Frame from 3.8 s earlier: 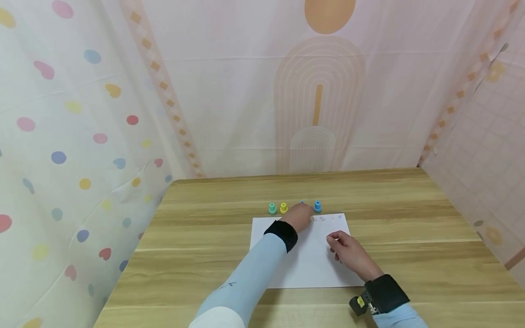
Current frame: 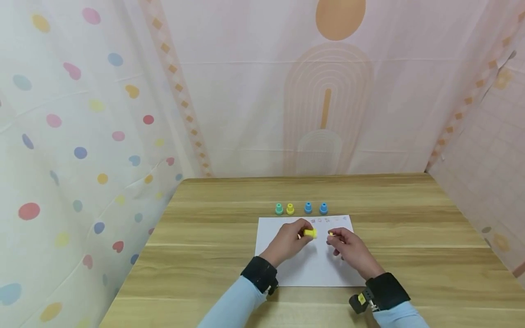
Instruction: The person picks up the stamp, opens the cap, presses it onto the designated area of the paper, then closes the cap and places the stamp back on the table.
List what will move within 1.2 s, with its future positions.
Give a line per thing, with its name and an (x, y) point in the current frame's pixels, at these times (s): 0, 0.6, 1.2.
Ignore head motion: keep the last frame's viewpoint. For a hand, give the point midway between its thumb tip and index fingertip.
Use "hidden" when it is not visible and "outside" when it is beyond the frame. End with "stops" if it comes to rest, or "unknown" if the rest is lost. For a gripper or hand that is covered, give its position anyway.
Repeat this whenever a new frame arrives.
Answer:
small stamp cap: (331, 235) (322, 237) (321, 242)

